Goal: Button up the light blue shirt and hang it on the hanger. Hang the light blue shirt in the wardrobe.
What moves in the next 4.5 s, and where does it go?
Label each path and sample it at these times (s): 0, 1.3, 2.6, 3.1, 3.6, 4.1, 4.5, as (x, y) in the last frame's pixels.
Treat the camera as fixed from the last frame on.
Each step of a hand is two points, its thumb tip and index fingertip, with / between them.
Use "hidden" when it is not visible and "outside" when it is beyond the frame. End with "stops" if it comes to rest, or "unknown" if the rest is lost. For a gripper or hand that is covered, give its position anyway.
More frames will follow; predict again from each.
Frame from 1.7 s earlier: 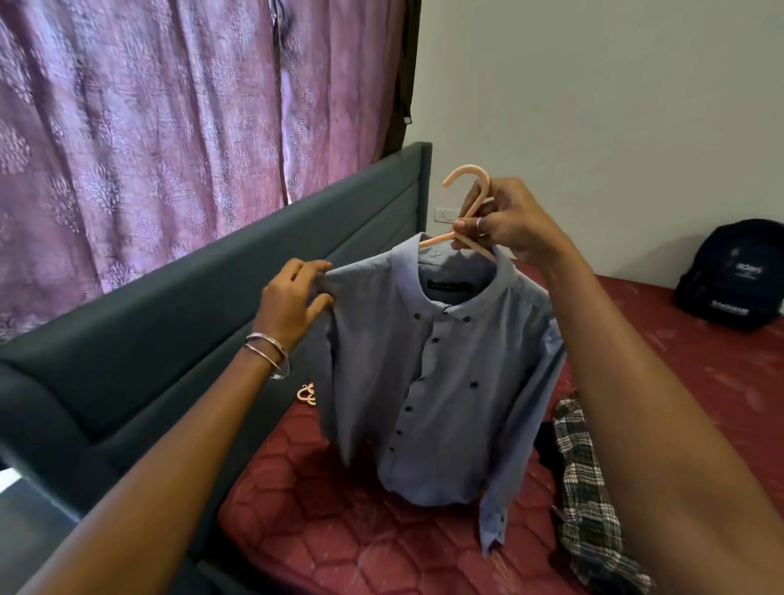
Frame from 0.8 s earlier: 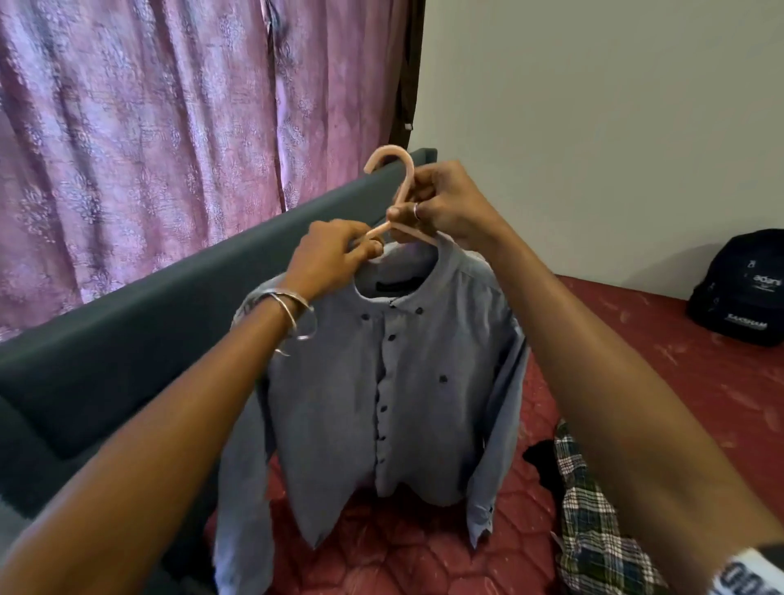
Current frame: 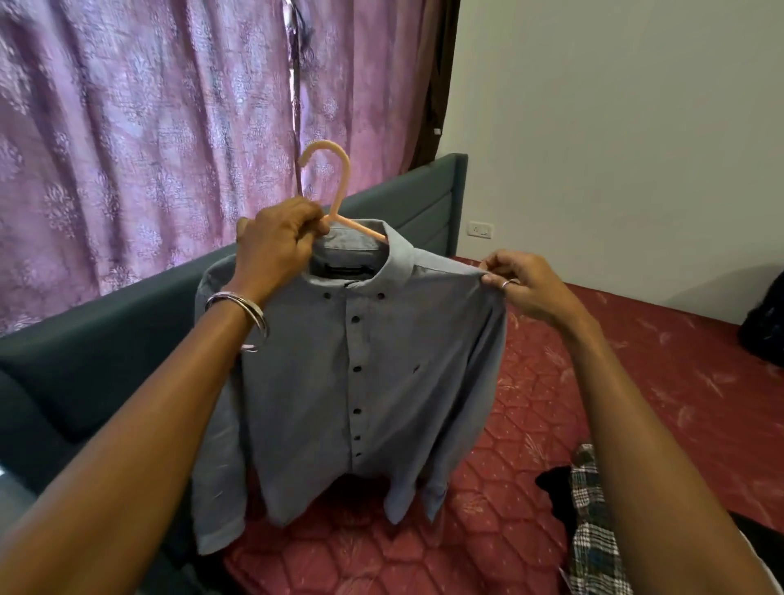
light blue shirt: (355, 368) (290, 368) hidden hidden hidden hidden hidden
peach plastic hanger: (336, 216) (171, 164) hidden hidden hidden hidden hidden
left hand: (320, 224)/(323, 229) (206, 174)/(193, 182) unknown
right hand: (486, 278)/(479, 275) (240, 175)/(224, 159) unknown

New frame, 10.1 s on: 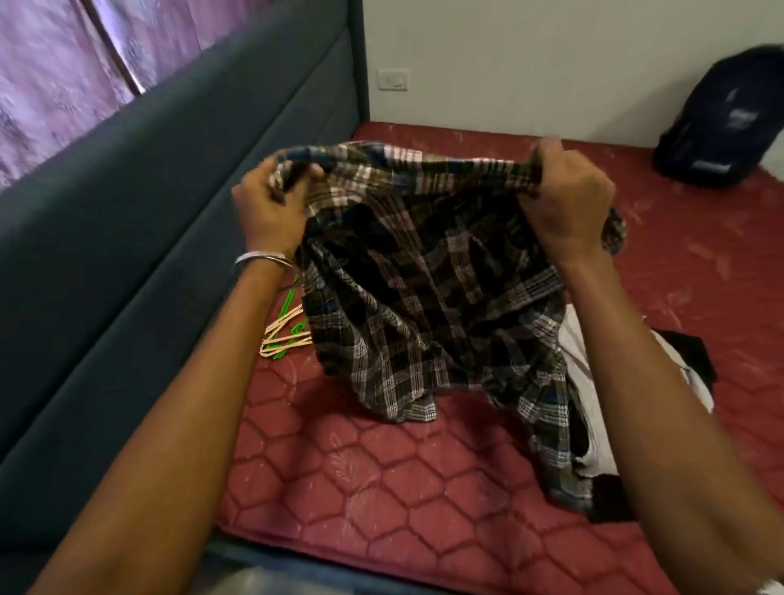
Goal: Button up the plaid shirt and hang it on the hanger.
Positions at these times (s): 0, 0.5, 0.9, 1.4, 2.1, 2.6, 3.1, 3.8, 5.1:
green and blue plaid shirt: (435, 282) (439, 271) (457, 477) (427, 463) (417, 348) (423, 356) (430, 347) (429, 364) (428, 387)
left hand: (314, 172)/(306, 161) (167, 101)/(140, 82) (287, 367)/(304, 382) (316, 307)/(320, 327) (374, 339)/(370, 341) (337, 412)/(317, 425) (386, 397)/(393, 383) (379, 468)/(389, 448) (402, 463)/(400, 464)
right hand: (539, 176)/(545, 161) (669, 95)/(663, 61) (625, 415)/(622, 408) (516, 330)/(513, 326) (462, 341)/(476, 345) (489, 419)/(492, 416) (488, 401)/(490, 386) (447, 484)/(456, 472) (460, 461)/(460, 454)

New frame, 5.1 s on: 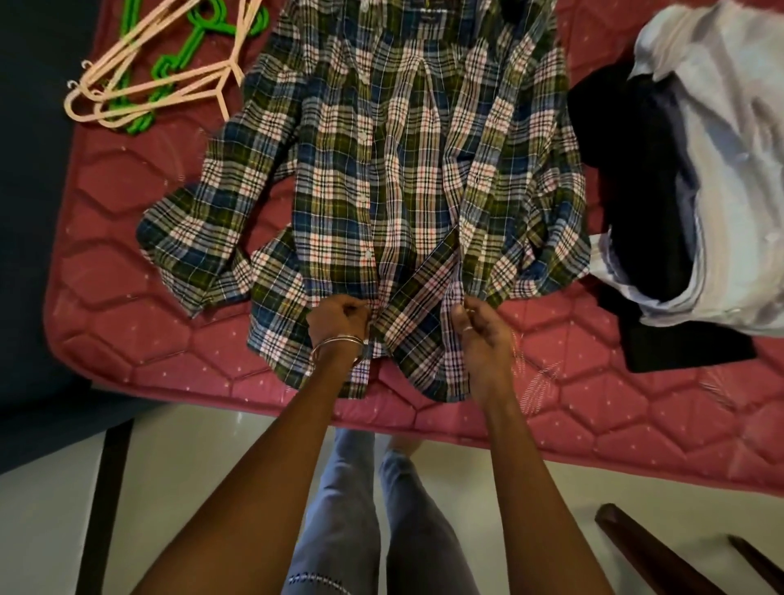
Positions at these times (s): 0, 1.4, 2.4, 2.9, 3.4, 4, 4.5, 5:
green and blue plaid shirt: (404, 184) (414, 178) (407, 177) (407, 176) (407, 173) (408, 174) (414, 168) (418, 168)
left hand: (364, 305)/(362, 306) (415, 287)/(411, 293) (383, 241)/(378, 243) (401, 247)/(399, 248) (407, 246)/(403, 248) (410, 239)/(410, 234) (411, 231)/(409, 228) (421, 230)/(418, 226)
right hand: (455, 309)/(456, 298) (422, 299)/(422, 293) (400, 252)/(427, 244) (417, 260)/(415, 247) (423, 255)/(422, 242) (436, 264)/(439, 236) (428, 242)/(430, 245) (431, 242)/(433, 228)

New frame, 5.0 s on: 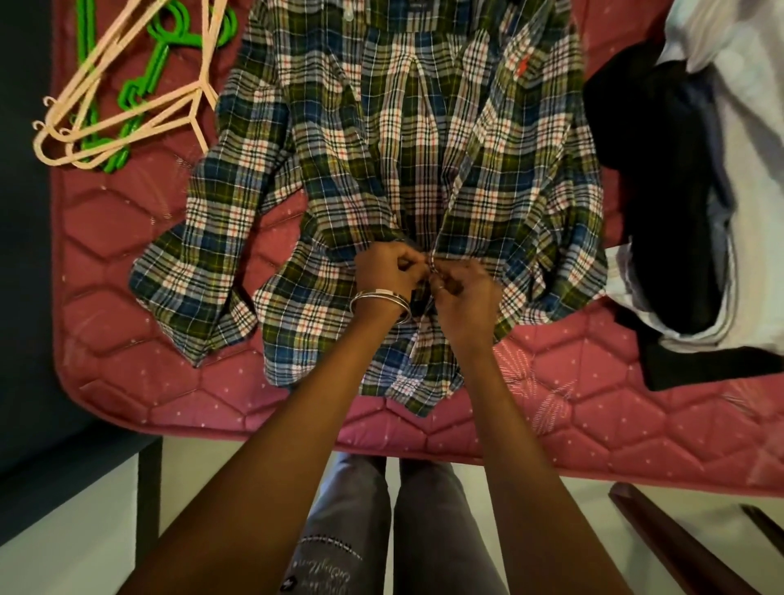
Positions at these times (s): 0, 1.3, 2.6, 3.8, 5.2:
green and blue plaid shirt: (416, 196) (412, 196) (417, 187) (420, 178) (417, 190)
left hand: (423, 264)/(419, 258) (383, 230)/(380, 225) (418, 209)/(412, 210) (414, 186)/(413, 189) (323, 276)/(287, 263)
right hand: (434, 275)/(435, 259) (448, 229)/(446, 232) (432, 231)/(433, 214) (434, 192)/(422, 198) (501, 278)/(519, 277)

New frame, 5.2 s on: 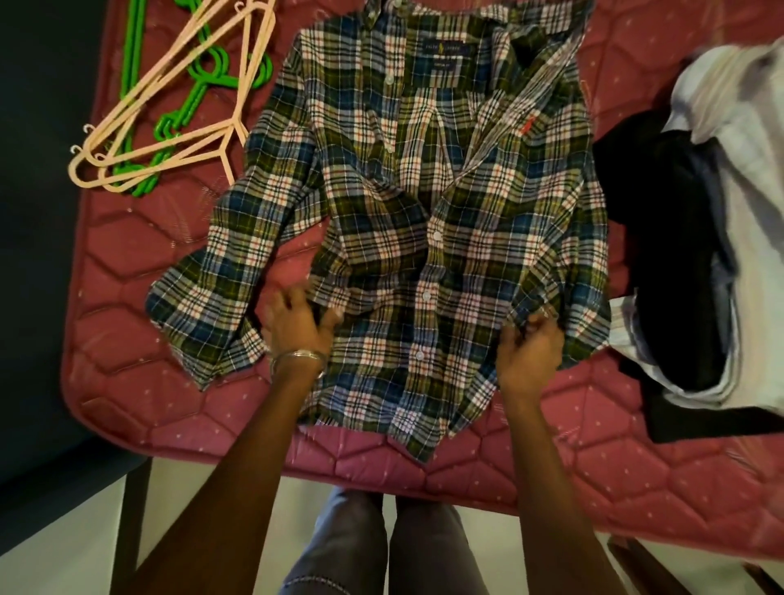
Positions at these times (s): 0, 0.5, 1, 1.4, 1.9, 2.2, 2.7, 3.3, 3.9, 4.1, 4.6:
green and blue plaid shirt: (431, 233) (413, 253) (397, 360) (390, 357) (396, 354) (398, 349) stops
left hand: (334, 309)/(299, 294) (232, 340)/(247, 338) (276, 477)/(238, 434) (345, 336)/(350, 325) (380, 328)/(360, 317) (378, 326)/(379, 325) (383, 334)/(380, 329) (383, 323)/(385, 324) (390, 323)/(391, 321) (392, 323)/(389, 319) (395, 329)/(396, 323)
right hand: (508, 323)/(526, 323) (583, 349)/(581, 347) (529, 452)/(537, 440) (404, 327)/(422, 345) (418, 338)/(426, 343) (399, 336)/(410, 333) (406, 336)/(416, 319) (407, 332)/(398, 328) (398, 333)/(398, 332) (399, 328)/(395, 324) (410, 345)/(415, 340)

